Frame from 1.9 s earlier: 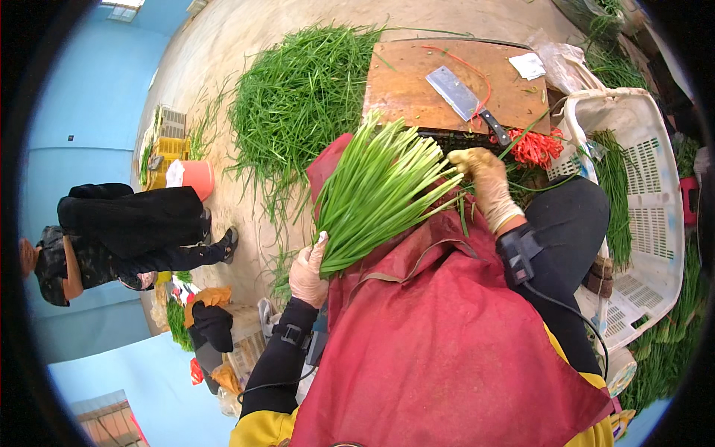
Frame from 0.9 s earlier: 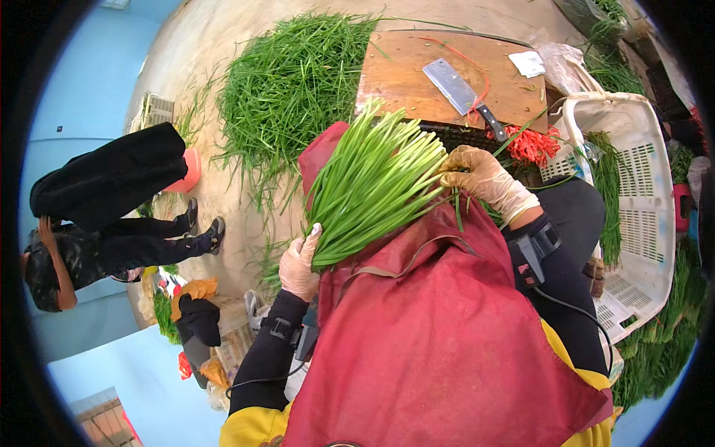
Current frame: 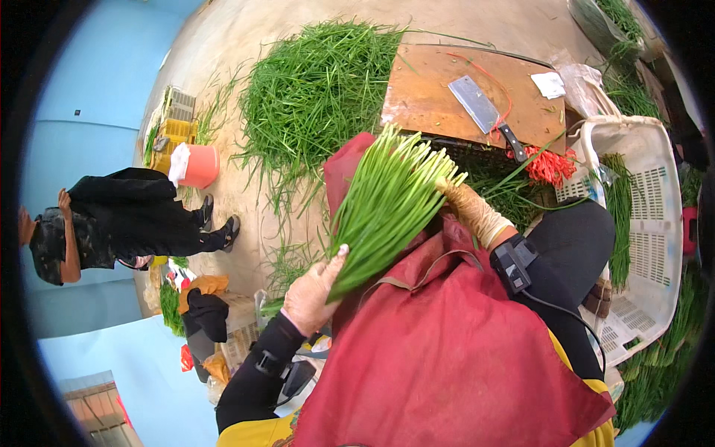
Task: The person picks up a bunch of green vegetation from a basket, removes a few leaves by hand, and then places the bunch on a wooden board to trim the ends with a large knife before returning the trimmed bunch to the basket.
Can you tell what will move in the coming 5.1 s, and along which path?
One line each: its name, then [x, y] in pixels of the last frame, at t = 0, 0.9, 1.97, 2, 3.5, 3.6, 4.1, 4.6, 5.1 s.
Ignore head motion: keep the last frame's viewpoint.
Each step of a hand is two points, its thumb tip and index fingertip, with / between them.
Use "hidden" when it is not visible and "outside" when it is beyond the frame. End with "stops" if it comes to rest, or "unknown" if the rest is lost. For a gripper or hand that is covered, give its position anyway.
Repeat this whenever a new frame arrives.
large bunch of green chives: [385, 207] [396, 194] [429, 219] [431, 219] [444, 220] [445, 217] [446, 221] [448, 221] [442, 222]
left hand: [338, 297]/[344, 249] [401, 163]/[394, 145] [431, 213]/[456, 202] [433, 210]/[457, 207] [435, 220]/[460, 212] [436, 223]/[460, 213] [439, 231]/[461, 212] [438, 230]/[458, 214] [435, 218]/[457, 211]
right hand: [438, 181]/[425, 177] [441, 140]/[421, 135] [484, 199]/[468, 176] [482, 198]/[467, 174] [479, 151]/[467, 126] [503, 158]/[494, 137] [507, 213]/[501, 206] [537, 186]/[531, 187] [526, 148]/[512, 139]

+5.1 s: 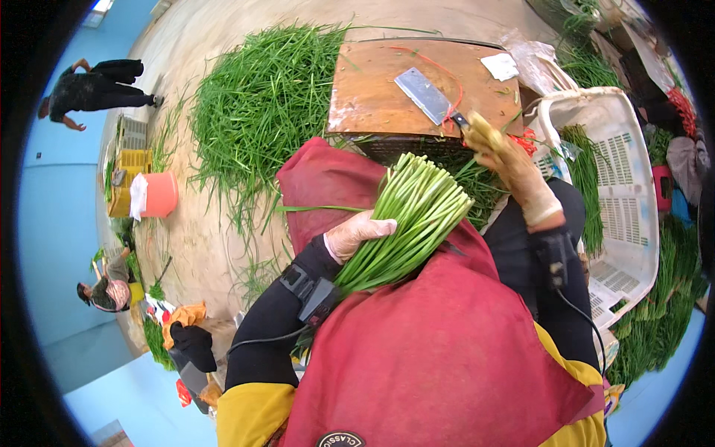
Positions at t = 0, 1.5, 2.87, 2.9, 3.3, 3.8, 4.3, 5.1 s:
large bunch of green chives: [402, 227] [398, 258] [399, 268] [399, 268] [434, 227] [592, 182] [546, 163] [284, 105]
single long chive leaf: [322, 208] [332, 195] [392, 207] [391, 202] hidden hidden hidden hidden
left hand: [394, 225]/[417, 211] [397, 189]/[384, 185] [382, 210]/[387, 209] [372, 206]/[377, 205] [234, 173]/[211, 135] [301, 158]/[284, 113] [525, 262]/[513, 57] [301, 96]/[283, 70]
right hand: [482, 138]/[466, 128] [460, 203]/[437, 173] [460, 203]/[432, 159] [461, 202]/[434, 159] [582, 167]/[569, 128] [692, 174]/[688, 125] [652, 89]/[628, 22] outside

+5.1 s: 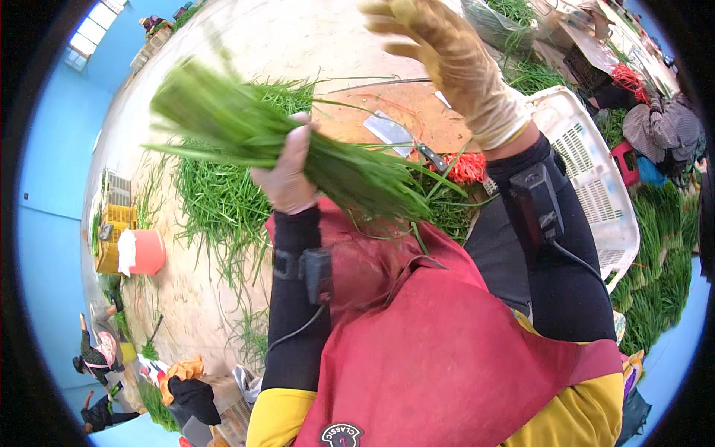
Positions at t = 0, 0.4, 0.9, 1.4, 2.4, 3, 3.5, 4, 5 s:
large bunch of green chives: [285, 140] [228, 164] [230, 126] [236, 83] [347, 100] [370, 120] [371, 125] [385, 112] [368, 116]
cleaver with black handle: [396, 137] [396, 136] [382, 148] [439, 114] [431, 99] stops
red plastic string: [403, 111] [403, 111] [403, 111] [403, 111] hidden [411, 82] [409, 87] stops
left hand: [299, 132]/[282, 112] [196, 145]/[189, 123] [233, 102]/[211, 84] [272, 84]/[257, 62] [354, 115]/[352, 82] [381, 132]/[382, 103] [391, 148]/[391, 109] [380, 105]/[389, 90] [215, 96]/[209, 94]
right hand: [396, 34]/[380, 18] [434, 164]/[436, 147] [433, 166]/[415, 158] [454, 140]/[460, 127] [398, 140]/[401, 141] [404, 159]/[398, 146] [408, 155]/[402, 149] [415, 138]/[401, 99] [415, 142]/[403, 107]

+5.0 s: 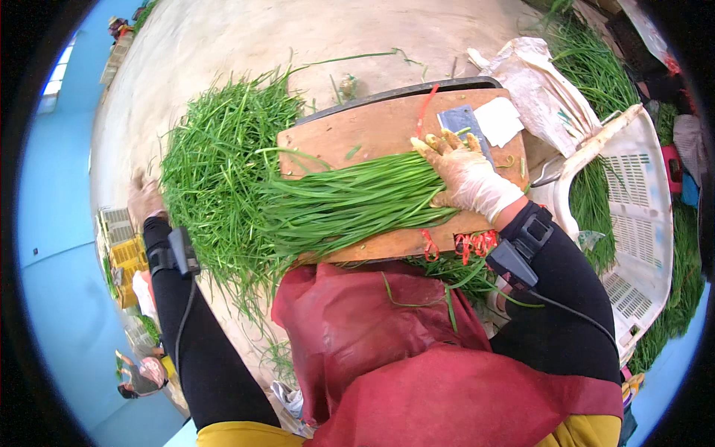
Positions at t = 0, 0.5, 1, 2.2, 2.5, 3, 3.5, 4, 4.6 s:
large bunch of green chives: [363, 199] [363, 199] [363, 199] [379, 190] [379, 192] [372, 196] [374, 202] [375, 200] [369, 199]
red plastic string: [422, 115] [422, 115] [422, 115] [422, 115] [422, 115] [416, 135] [368, 131] [413, 128] [401, 124]
left hand: [152, 172]/[147, 168] [273, 138]/[274, 155] [145, 131]/[151, 126] [414, 224]/[407, 141] [416, 220]/[408, 141] [417, 225]/[414, 152] [418, 224]/[416, 152] [411, 215]/[413, 152] [411, 228]/[398, 149]
right hand: [438, 200]/[418, 140] [443, 204]/[421, 142] [441, 204]/[419, 141] [452, 108]/[459, 118] [452, 112]/[452, 102] [422, 113]/[422, 109] [423, 108]/[420, 97] [429, 239]/[429, 231] [430, 231]/[428, 229]

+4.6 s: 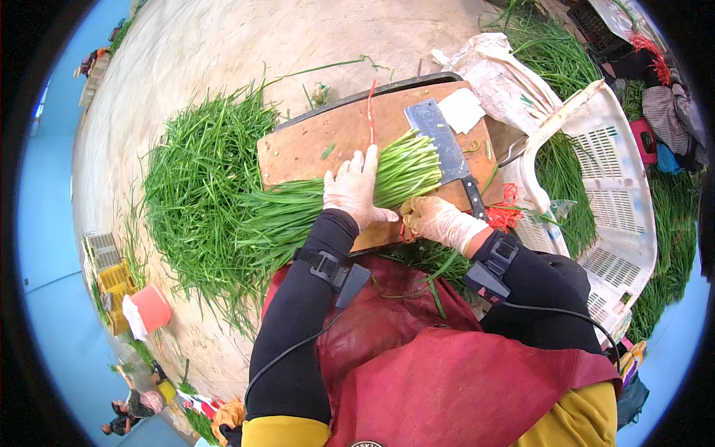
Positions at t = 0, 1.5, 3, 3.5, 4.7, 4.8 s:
large bunch of green chives: [346, 193] [359, 180] [345, 179] [341, 178] [328, 177] [325, 179]
left hand: [389, 218]/[370, 145] [369, 215]/[361, 146] [381, 220]/[355, 147] [381, 217]/[352, 147] [353, 215]/[347, 147] [352, 215]/[341, 148]
right hand: [407, 220]/[406, 219] [573, 160]/[566, 154] [556, 234]/[553, 235] [543, 259]/[543, 253] [534, 280]/[535, 280] [542, 274]/[543, 274]

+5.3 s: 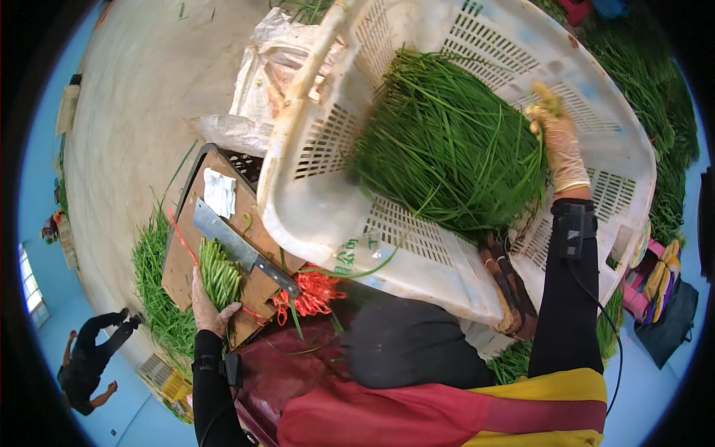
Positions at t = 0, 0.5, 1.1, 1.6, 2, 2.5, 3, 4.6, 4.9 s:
small handful of green chives: [523, 140] [410, 151] [406, 152] hidden hidden hidden hidden hidden hidden
thick handful of green chives: hidden hidden hidden hidden [456, 98] [459, 96] [460, 105] [408, 166] [409, 178]
right hand: [528, 108]/[527, 93] [395, 143]/[395, 138] [393, 153]/[389, 137] [419, 75]/[421, 57] [443, 112]/[463, 71] [450, 113]/[464, 79] [448, 122]/[466, 86] [397, 168]/[400, 144] [397, 186]/[394, 147]

